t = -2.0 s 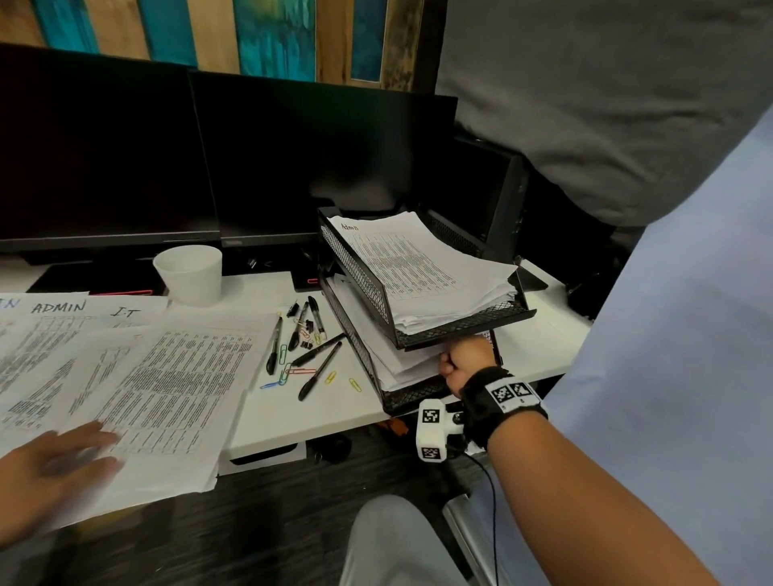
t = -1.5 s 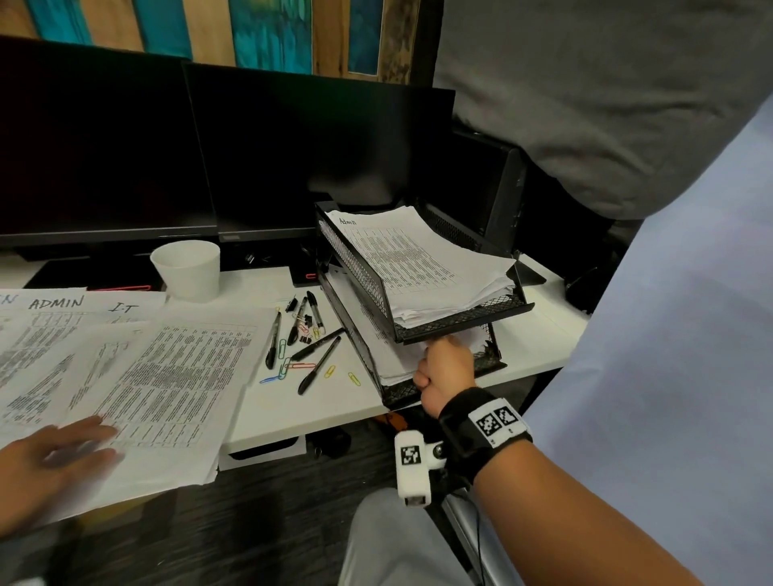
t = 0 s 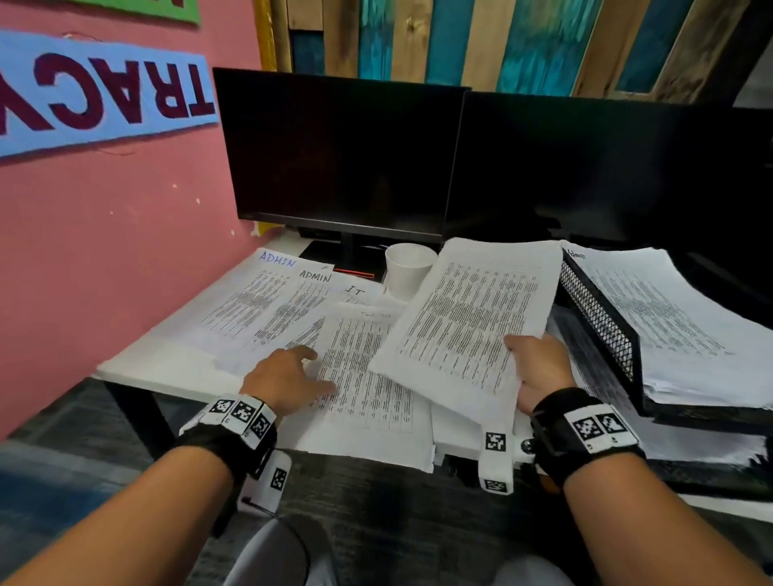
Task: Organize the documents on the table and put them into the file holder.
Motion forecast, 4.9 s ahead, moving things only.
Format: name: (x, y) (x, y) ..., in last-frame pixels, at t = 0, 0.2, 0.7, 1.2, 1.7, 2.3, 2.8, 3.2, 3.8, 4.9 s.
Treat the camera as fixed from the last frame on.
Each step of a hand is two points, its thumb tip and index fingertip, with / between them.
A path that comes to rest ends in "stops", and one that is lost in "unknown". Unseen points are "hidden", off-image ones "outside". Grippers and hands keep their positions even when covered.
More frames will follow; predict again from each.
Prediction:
stack of printed table sheets: (471, 324) (461, 337) (453, 352) (424, 360) (402, 355) (419, 373) (419, 336) (399, 354) (405, 357) (411, 362)
printed task sheet: (356, 381) (356, 381) (359, 374) (335, 382) (322, 393) hidden hidden hidden hidden hidden
sheet labelled IT: (329, 317) (329, 317) (329, 317) (329, 317) (331, 331) (333, 344) (322, 292) (315, 366) hidden hidden
sheet labelled ADMIN in black: (287, 317) (287, 317) (287, 317) (287, 317) (287, 317) (287, 317) (287, 317) (287, 317) (301, 331) (334, 397)
left hand: (341, 388)/(319, 354) (343, 399)/(325, 349) (338, 405)/(315, 362) (289, 408)/(320, 388) (312, 385)/(339, 338) (308, 374)/(274, 319) (267, 333)/(280, 328) (312, 350)/(338, 354) (283, 362)/(249, 319) (287, 344)/(300, 332)
right hand: (506, 344)/(500, 328) (498, 353)/(493, 335) (496, 369)/(488, 351) (467, 373)/(460, 360) (442, 370)/(442, 367) (465, 373)/(454, 356) (467, 353)/(460, 350) (452, 364)/(447, 356) (458, 370)/(451, 355) (456, 367)/(454, 355)

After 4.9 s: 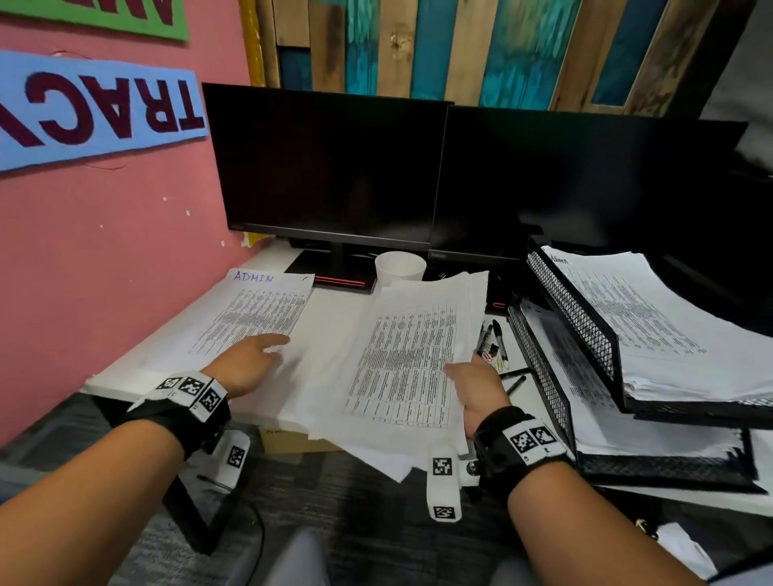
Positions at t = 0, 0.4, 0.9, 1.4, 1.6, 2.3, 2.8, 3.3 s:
stack of printed table sheets: (402, 369) (404, 364) (415, 353) (410, 335) (409, 350) (367, 353) (394, 249) (375, 284)
sheet labelled ADMIN in blue: (242, 324) (299, 342) (308, 356) (295, 357) (294, 363) (272, 399) hidden hidden
left hand: (279, 353)/(291, 341) (291, 379)/(305, 373) (278, 376)/(277, 368) (278, 372)/(247, 326) (264, 381)/(253, 355) (293, 318)/(303, 343) (329, 309)/(331, 287) (336, 294)/(339, 274)
right hand: (446, 371)/(443, 360) (450, 370)/(447, 357) (462, 360)/(458, 349) (459, 350)/(452, 337) (454, 361)/(449, 350) (427, 355)/(428, 331) (442, 300)/(446, 279) (431, 305)/(443, 280)

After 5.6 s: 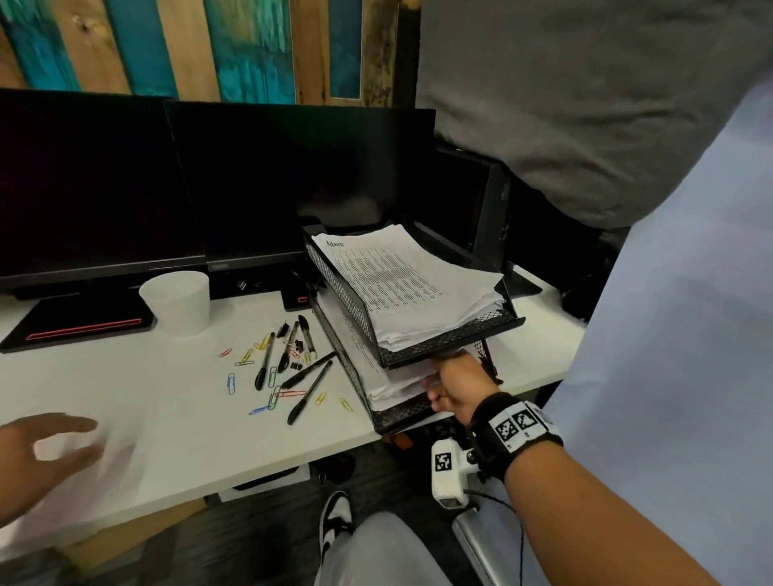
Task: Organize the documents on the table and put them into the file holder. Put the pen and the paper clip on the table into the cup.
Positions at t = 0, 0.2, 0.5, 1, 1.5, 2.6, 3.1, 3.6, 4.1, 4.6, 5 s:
stack of printed table sheets: (399, 377) (393, 382) (357, 375) (193, 372) stops
white cup: (178, 302) (178, 302) (178, 302) (178, 302) (176, 291) (92, 420) (117, 418) (90, 418) (115, 421) (98, 420) (75, 398)
pair of black pens: (309, 382) (309, 382) (309, 382) (309, 382) (309, 382) (290, 395) (277, 366) (272, 355) (184, 297) (98, 416) (66, 396)
black marker and pen bunch: (275, 354) (275, 354) (275, 354) (275, 354) (275, 354) (275, 354) (275, 354) (275, 354) (275, 354) (275, 343) (274, 334)
right hand: (435, 362)/(423, 363) (438, 364)/(433, 355) (403, 383)/(403, 376) (288, 345)/(283, 339) (274, 316)/(270, 307) (301, 398)/(308, 377) (296, 368)/(292, 376) (288, 382)/(293, 381) (190, 294)/(183, 292) (187, 305)/(179, 304) (240, 373)/(251, 380)

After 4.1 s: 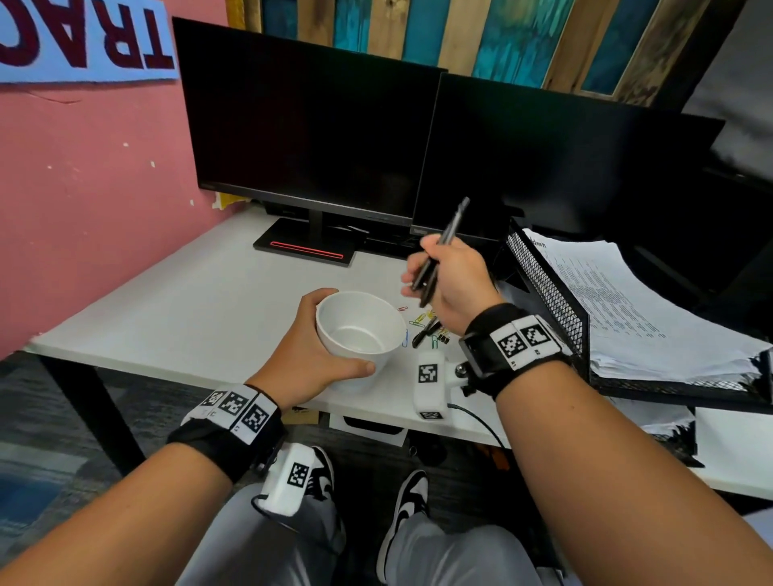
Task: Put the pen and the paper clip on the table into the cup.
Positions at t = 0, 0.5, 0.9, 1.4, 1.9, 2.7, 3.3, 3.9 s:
white cup: (360, 333) (347, 328) (340, 304) (345, 308) (351, 299) (344, 308) (355, 319) (359, 316)
pair of black pens: (440, 251) (349, 324) (336, 300) (344, 303) (350, 291) (342, 302) (353, 308) (341, 300)
black marker and pen bunch: (425, 331) (438, 318) (448, 308) (420, 310) (437, 309) (442, 324) (459, 251) (372, 292)
left hand: (370, 370)/(339, 295) (359, 362)/(326, 292) (353, 336)/(319, 269) (359, 341)/(324, 276) (368, 331)/(331, 265) (360, 340)/(325, 275) (372, 347)/(335, 283) (382, 344)/(348, 281)
right hand: (428, 250)/(424, 246) (414, 258)/(408, 255) (417, 332)/(424, 342) (424, 326)/(425, 330) (443, 327)/(446, 326) (444, 336)/(448, 341) (445, 265)/(441, 252) (366, 248)/(364, 238)

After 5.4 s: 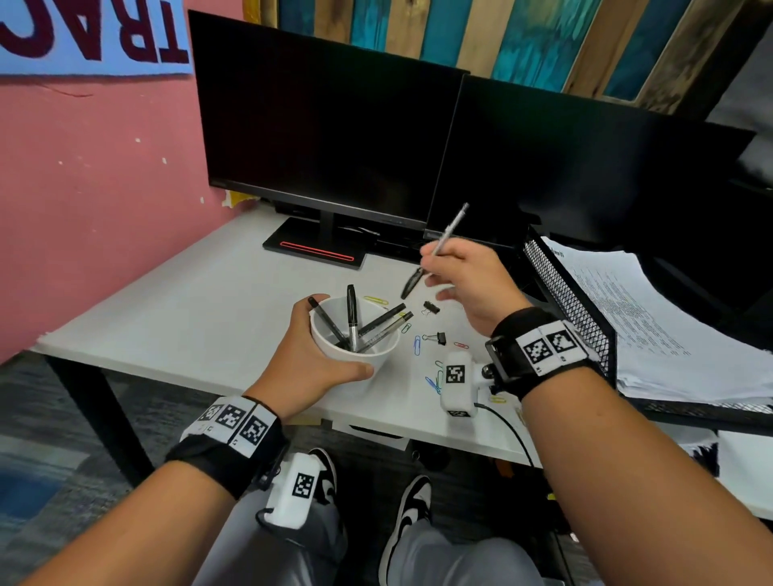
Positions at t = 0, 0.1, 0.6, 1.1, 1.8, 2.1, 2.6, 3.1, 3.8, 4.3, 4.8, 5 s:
white cup: (355, 341) (355, 344) (345, 346) (349, 363) (369, 364) (367, 360) (377, 365) (383, 361) (394, 362) (376, 362) (363, 362) (365, 358)
pair of black pens: (338, 327) (339, 329) (329, 334) (335, 348) (355, 348) (353, 345) (364, 350) (366, 348) (379, 350) (360, 349) (347, 346) (351, 343)
black marker and pen bunch: (356, 321) (357, 322) (351, 327) (357, 340) (377, 342) (375, 339) (385, 343) (387, 343) (399, 344) (384, 343) (370, 340) (374, 337)
grey pen with black cap: (435, 251) (413, 260) (383, 359) (394, 376) (418, 382) (420, 379) (428, 387) (428, 387) (446, 389) (431, 385) (425, 377) (428, 373)
red paper clip: (459, 386) (459, 386) (459, 386) hidden hidden hidden hidden (446, 320) hidden hidden hidden hidden
left hand: (369, 372)/(333, 301) (370, 371)/(334, 302) (364, 378)/(325, 307) (367, 391)/(331, 323) (390, 394)/(351, 321) (389, 393)/(350, 318) (399, 400)/(361, 323) (401, 399)/(365, 323) (410, 399)/(379, 325) (395, 400)/(360, 324) (382, 395)/(346, 322) (384, 390)/(349, 317)
right hand: (423, 261)/(420, 255) (397, 268)/(395, 260) (472, 306)/(466, 317) (474, 379)/(466, 378) (504, 394)/(501, 392) (493, 394)/(496, 394) (489, 415)/(487, 397) (453, 323)/(450, 321) (511, 393)/(512, 397) (492, 394)/(492, 393) (458, 377)/(447, 368) (471, 353)/(460, 334)

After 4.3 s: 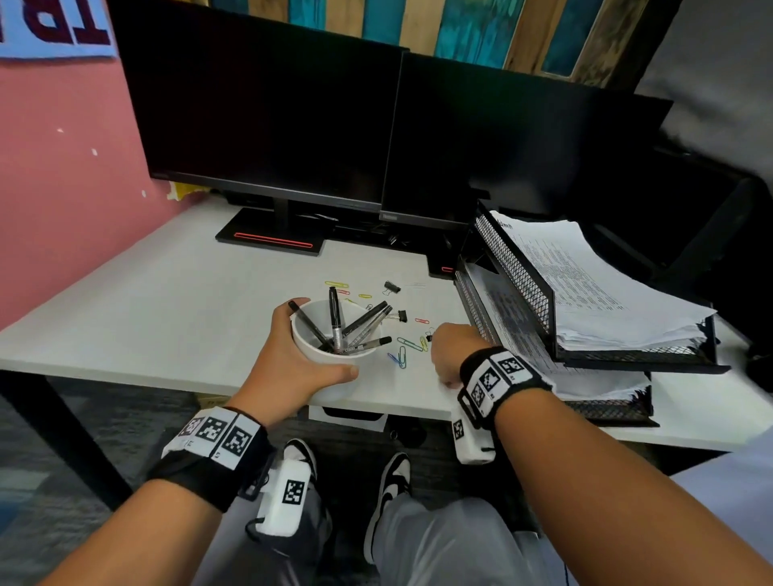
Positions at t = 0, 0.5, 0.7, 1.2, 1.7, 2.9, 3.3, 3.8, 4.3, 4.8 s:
white cup: (333, 341) (320, 342) (322, 338) (310, 338) (314, 338) (312, 339) (317, 342) (334, 346) (331, 341) (323, 337)
pair of black pens: (316, 329) (303, 328) (306, 324) (293, 325) (297, 325) (295, 327) (299, 329) (315, 330) (314, 328) (305, 324)
black marker and pen bunch: (339, 321) (326, 320) (329, 316) (316, 317) (318, 317) (316, 320) (321, 323) (337, 324) (335, 320) (327, 316)
grey pen with black cap: (368, 346) (356, 341) (360, 337) (347, 339) (349, 339) (348, 343) (352, 345) (369, 346) (366, 344) (357, 339)
green paper clip: (411, 344) (411, 344) (411, 344) (411, 344) (396, 339) hidden hidden hidden hidden hidden
green and blue paper clips: (399, 358) (399, 358) (399, 358) (399, 358) (399, 358) (403, 363) (415, 306) (338, 301) hidden hidden
small black binder clip: (430, 338) (430, 338) (430, 338) (430, 338) (430, 338) (430, 338) (430, 338) (430, 338) (430, 338) (427, 312)
left hand: (355, 375)/(315, 305) (342, 371)/(301, 304) (343, 367)/(303, 299) (332, 369)/(290, 302) (334, 368)/(292, 300) (333, 371)/(290, 303) (338, 375)/(295, 306) (353, 375)/(312, 307) (354, 374)/(311, 304) (342, 367)/(301, 301)
right hand: (450, 362)/(450, 361) (417, 349)/(407, 342) (428, 326)/(416, 308) (417, 327)/(421, 329) (405, 337)/(412, 339) (401, 348)/(401, 340) (418, 287)/(409, 286) (344, 283)/(331, 278) (435, 321)/(430, 306) (433, 308)/(431, 307)

